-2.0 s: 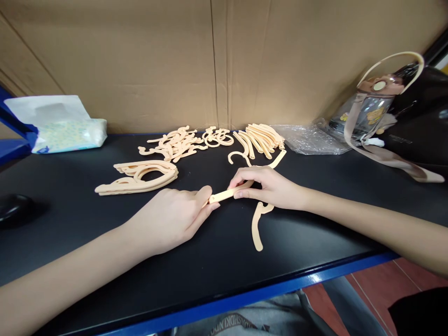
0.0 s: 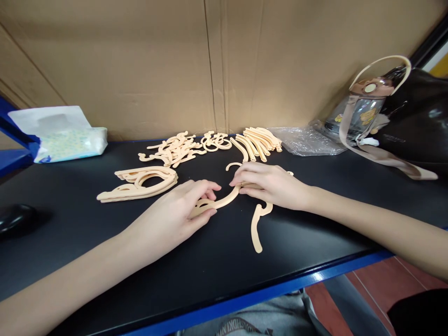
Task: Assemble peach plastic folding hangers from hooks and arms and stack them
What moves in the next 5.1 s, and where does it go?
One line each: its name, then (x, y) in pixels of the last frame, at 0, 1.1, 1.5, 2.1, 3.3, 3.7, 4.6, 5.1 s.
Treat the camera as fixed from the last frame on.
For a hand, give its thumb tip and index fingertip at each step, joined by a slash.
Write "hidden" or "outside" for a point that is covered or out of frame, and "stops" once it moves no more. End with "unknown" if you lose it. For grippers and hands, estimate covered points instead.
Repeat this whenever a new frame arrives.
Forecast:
peach folding hanger with hook: (235, 191) (214, 195) (206, 197) (197, 195) (196, 181) (193, 180) (190, 178) (189, 179)
short notched peach hanger arm: (256, 222) (256, 222) (256, 222) (257, 218) (259, 183) (257, 182) (260, 193) (258, 192)
left hand: (215, 210)/(218, 193) (215, 205)/(222, 194) (210, 196)/(203, 203) (191, 189)/(213, 192) (231, 190)/(236, 196) (232, 192)/(229, 192) (227, 195)/(230, 192) (230, 204)/(233, 200)
right hand: (242, 189)/(233, 187) (240, 200)/(220, 206) (254, 175)/(254, 182) (260, 201)/(273, 200) (257, 185)/(261, 187) (252, 185)/(250, 186) (249, 203)/(242, 189) (253, 196)/(259, 196)

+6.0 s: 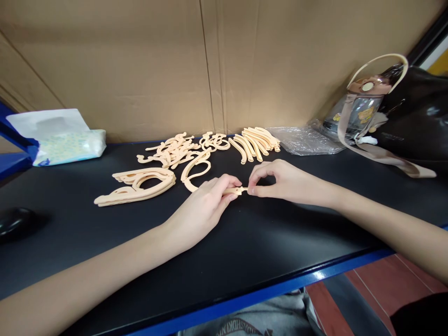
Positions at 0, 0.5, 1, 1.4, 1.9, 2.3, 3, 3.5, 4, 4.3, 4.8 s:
peach folding hanger with hook: (192, 177) (193, 177) (192, 178) (193, 180) (193, 182) (205, 187) (231, 198) (237, 210) (238, 204) (236, 201) (232, 194)
short notched peach hanger arm: (252, 189) (251, 190) (250, 192) (249, 195) (262, 195) (265, 188) (255, 191) (248, 192) (237, 185) (233, 186) (227, 186)
left hand: (235, 194)/(241, 189) (239, 195)/(246, 192) (239, 196)/(245, 197) (240, 198)/(246, 199) (244, 199)/(250, 197) (242, 207)/(245, 202) (205, 170)/(211, 161) (211, 190)/(223, 169) (219, 196)/(231, 173) (219, 207)/(238, 181) (225, 211)/(233, 184)
right hand: (251, 192)/(251, 195) (246, 194)/(250, 197) (246, 196)/(253, 201) (244, 201)/(252, 202) (250, 199)/(255, 198) (270, 193)/(271, 200) (269, 190)/(246, 195) (255, 188)/(248, 184) (249, 229)/(236, 186) (257, 221)/(241, 209) (242, 215)/(232, 201)

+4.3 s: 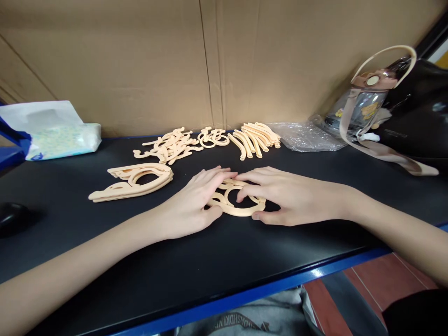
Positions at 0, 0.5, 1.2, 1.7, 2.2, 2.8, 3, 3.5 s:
peach folding hanger with hook: (234, 198) (230, 191) (233, 193) (226, 182) (230, 187) (134, 160) (136, 170) (137, 174)
short notched peach hanger arm: (232, 182) (225, 183) (231, 183) (218, 173) hidden hidden hidden hidden
left hand: (217, 203)/(237, 177) (223, 208)/(232, 180) (230, 209)/(236, 180) (220, 199)/(226, 167) (218, 202)/(229, 164) (116, 166)/(124, 136) (115, 181)/(131, 153) (118, 181)/(133, 157)
right hand: (256, 218)/(240, 206) (241, 212)/(231, 198) (233, 201)/(237, 202) (241, 172)/(241, 161) (239, 170)/(239, 184) (238, 186)/(237, 189) stops

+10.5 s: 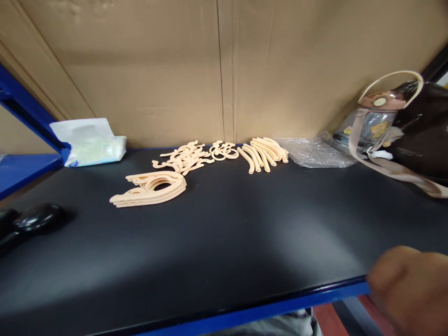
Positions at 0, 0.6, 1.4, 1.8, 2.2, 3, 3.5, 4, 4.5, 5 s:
short notched peach hanger arm: hidden hidden (189, 162) (217, 175) (240, 192) (239, 197) (239, 197) (239, 197) (239, 197) (238, 203)
short notched peach hanger arm: hidden hidden hidden hidden hidden hidden (204, 167) (211, 175) (233, 186) (230, 184)

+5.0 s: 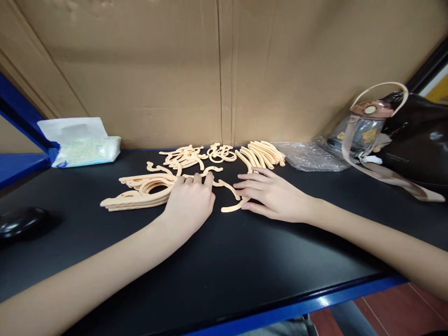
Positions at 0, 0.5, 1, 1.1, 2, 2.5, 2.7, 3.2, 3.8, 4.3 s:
short notched peach hanger arm: (237, 206) (244, 212) (250, 211) stops
short notched peach hanger arm: (228, 187) (234, 191) (237, 194) (237, 194) (237, 194) (237, 194) (237, 194) (244, 202) (246, 218) (246, 218)
short notched peach hanger arm: (209, 170) (201, 165) hidden hidden hidden hidden hidden hidden hidden hidden
peach hanger hook: (229, 156) (229, 156) (229, 156) (229, 156) (232, 171) (238, 196) (238, 197) (234, 203) (234, 215) (233, 213)
pair of long curved peach hanger arms: (247, 160) (247, 160) (247, 160) (247, 160) (247, 160) (247, 160) (248, 160) (257, 175) (246, 183) (249, 185)
left hand: (207, 188)/(208, 177) (212, 180)/(203, 178) (210, 178)/(204, 173) (211, 179)/(204, 174) (221, 192)/(226, 169) (227, 200)/(232, 189) (227, 200)/(233, 194) (240, 207)/(245, 204) (238, 206)/(249, 206) (229, 201)/(251, 197)
right hand: (243, 206)/(238, 197) (242, 209)/(236, 199) (240, 166)/(238, 165) (232, 160)/(233, 159) (237, 178)/(241, 181) (236, 191)/(240, 191) (247, 173)/(246, 167) (251, 172)/(263, 180) (259, 186)/(254, 186) (251, 182)/(245, 180)

